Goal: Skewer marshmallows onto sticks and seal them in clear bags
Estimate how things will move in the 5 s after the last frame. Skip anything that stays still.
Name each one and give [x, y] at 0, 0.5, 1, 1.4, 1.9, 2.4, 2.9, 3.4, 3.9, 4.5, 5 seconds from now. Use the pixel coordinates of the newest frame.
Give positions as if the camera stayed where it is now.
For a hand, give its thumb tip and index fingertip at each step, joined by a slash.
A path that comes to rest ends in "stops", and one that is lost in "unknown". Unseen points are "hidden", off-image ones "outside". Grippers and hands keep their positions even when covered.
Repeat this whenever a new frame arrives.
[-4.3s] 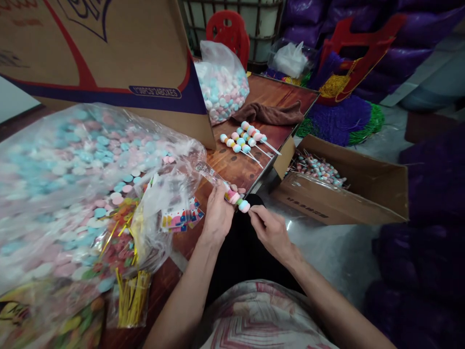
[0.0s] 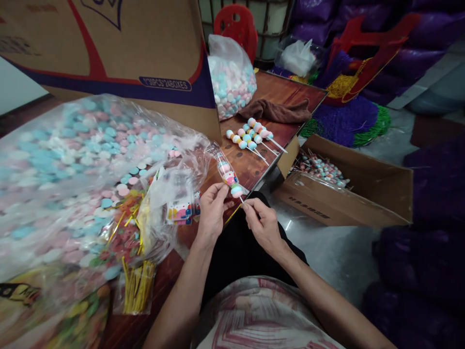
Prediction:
marshmallow skewer with green gummy: [230, 179] [230, 181] [226, 185] [223, 190] [221, 189] [224, 184] [229, 181] [225, 181] [230, 175] [229, 177] [229, 179]
clear printed candy bag: [225, 169] [223, 170] [219, 176] [216, 181] [216, 182] [219, 177] [226, 173] [221, 174] [228, 168] [227, 173] [227, 175]
left hand: [230, 184]/[229, 188] [230, 188]/[230, 196] [220, 178]/[223, 186] [226, 175]/[225, 181] [234, 180]/[232, 189] [239, 183]/[238, 191] [229, 185]/[227, 190] [228, 191]/[228, 199] [231, 194]/[229, 191] [227, 191]/[228, 189] [226, 192]/[231, 188]
right hand: [245, 205]/[242, 211] [245, 204]/[242, 211] [242, 206]/[238, 211] [238, 205]/[232, 198] [239, 205]/[228, 199] [239, 210]/[233, 210] [244, 204]/[239, 208] [241, 203]/[236, 207] [243, 195]/[240, 203] [240, 199]/[237, 205] [241, 200]/[238, 207]

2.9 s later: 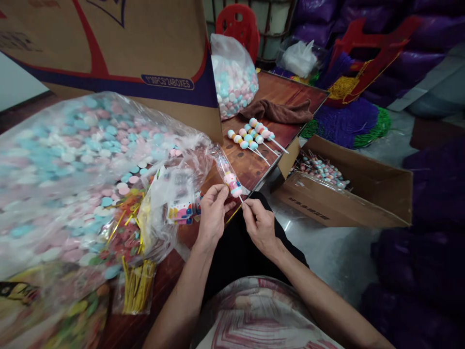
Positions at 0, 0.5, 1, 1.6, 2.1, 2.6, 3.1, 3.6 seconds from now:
left hand: [230, 184]/[228, 190] [229, 191]/[229, 198] [232, 193]/[230, 191] [228, 191]/[229, 189] [227, 192]/[232, 187] [227, 193]/[229, 194] [230, 200]/[232, 200] [221, 194]/[229, 195]

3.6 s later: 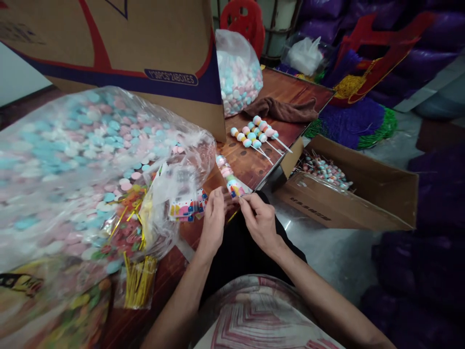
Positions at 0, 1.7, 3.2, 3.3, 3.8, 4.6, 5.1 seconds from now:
marshmallow skewer with green gummy: [229, 176] [166, 207] [140, 205] [152, 200] [181, 188] [201, 180] [210, 170]
clear printed candy bag: [228, 175] [165, 205] [139, 202] [152, 196] [181, 186] [202, 178] [209, 167]
gold twist tie: hidden hidden [145, 223] [154, 218] [185, 212] [203, 201] [212, 194]
right hand: [242, 199]/[237, 204] [193, 217]/[200, 226] [148, 225]/[167, 223] [154, 219]/[177, 218] [187, 209]/[197, 211] [210, 198]/[210, 204] [217, 195]/[212, 196]

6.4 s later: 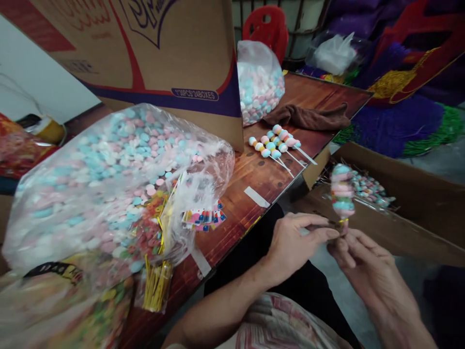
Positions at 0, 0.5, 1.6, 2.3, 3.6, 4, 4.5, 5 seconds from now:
marshmallow skewer with green gummy: [342, 193] [362, 188] hidden hidden hidden hidden hidden hidden
clear printed candy bag: [342, 191] [361, 189] hidden hidden hidden hidden hidden hidden
clear printed candy bag: hidden [206, 213] [234, 202] [243, 198] [223, 189] [221, 188] [221, 193] [219, 196]
marshmallow skewer with orange gummies: [265, 151] [265, 151] [265, 151] [265, 151] [268, 151] [264, 192] [263, 206] [263, 203]
left hand: [335, 227]/[334, 224] [201, 212]/[203, 201] [237, 209]/[247, 218] [244, 196]/[245, 206] [201, 181]/[209, 187] [200, 179]/[207, 185] [200, 179]/[207, 193] [199, 181]/[208, 198]
right hand: [348, 230]/[345, 236] [271, 207]/[268, 208] [246, 201]/[254, 211] [261, 196]/[264, 211] [278, 158]/[274, 161] [293, 206]/[288, 210] [297, 215]/[290, 221] [293, 215]/[289, 224]

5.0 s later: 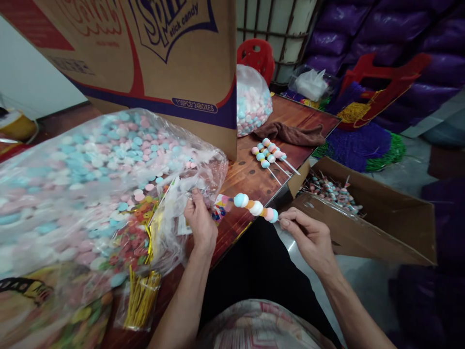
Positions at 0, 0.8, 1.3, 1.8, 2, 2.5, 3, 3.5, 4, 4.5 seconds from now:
clear printed candy bag: [214, 202] [220, 201] [218, 203] [224, 209] [227, 205] [230, 197] [229, 202] [232, 191] [231, 203] [233, 192]
marshmallow skewer with orange gummies: [256, 207] [257, 214] [254, 216] [250, 221] [250, 218] [250, 212] [245, 218] [245, 210] [247, 215] [246, 206]
left hand: [196, 186]/[203, 204] [199, 187]/[205, 202] [195, 189]/[202, 203] [206, 190]/[211, 208] [205, 192]/[212, 209] [212, 188]/[219, 198] [227, 187]/[231, 195] [245, 195]/[248, 206] [239, 191]/[239, 202] [244, 193]/[248, 201]
right hand: [283, 219]/[280, 227] [285, 228]/[280, 231] [282, 228]/[277, 235] [274, 229]/[271, 235] [274, 226]/[272, 236] [272, 225]/[270, 234] [261, 233]/[260, 243] [252, 224]/[251, 230] [263, 225]/[261, 234] [256, 220]/[255, 230]

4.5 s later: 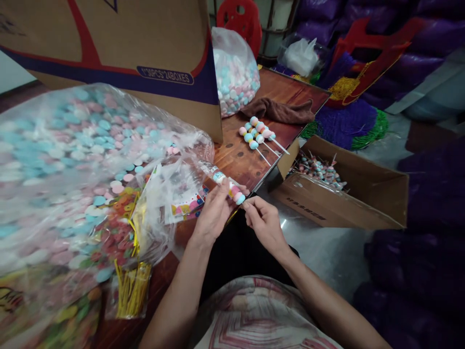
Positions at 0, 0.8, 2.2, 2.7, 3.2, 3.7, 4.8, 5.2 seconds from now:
marshmallow skewer with orange gummies: [231, 189] [223, 189] [227, 179] [227, 175] [224, 176] [221, 179] [225, 174] [225, 175]
left hand: [229, 176]/[234, 184] [235, 177]/[231, 187] [225, 192]/[228, 190] [228, 195]/[231, 199] [224, 190]/[228, 191] [222, 193]/[225, 196] [236, 191]/[234, 186] [238, 189]/[233, 188]
right hand: [244, 203]/[243, 213] [233, 199]/[232, 209] [244, 210]/[240, 217] [244, 203]/[240, 215] [243, 205]/[240, 219] [238, 208]/[238, 222] [240, 198]/[239, 209] [236, 202]/[235, 213]

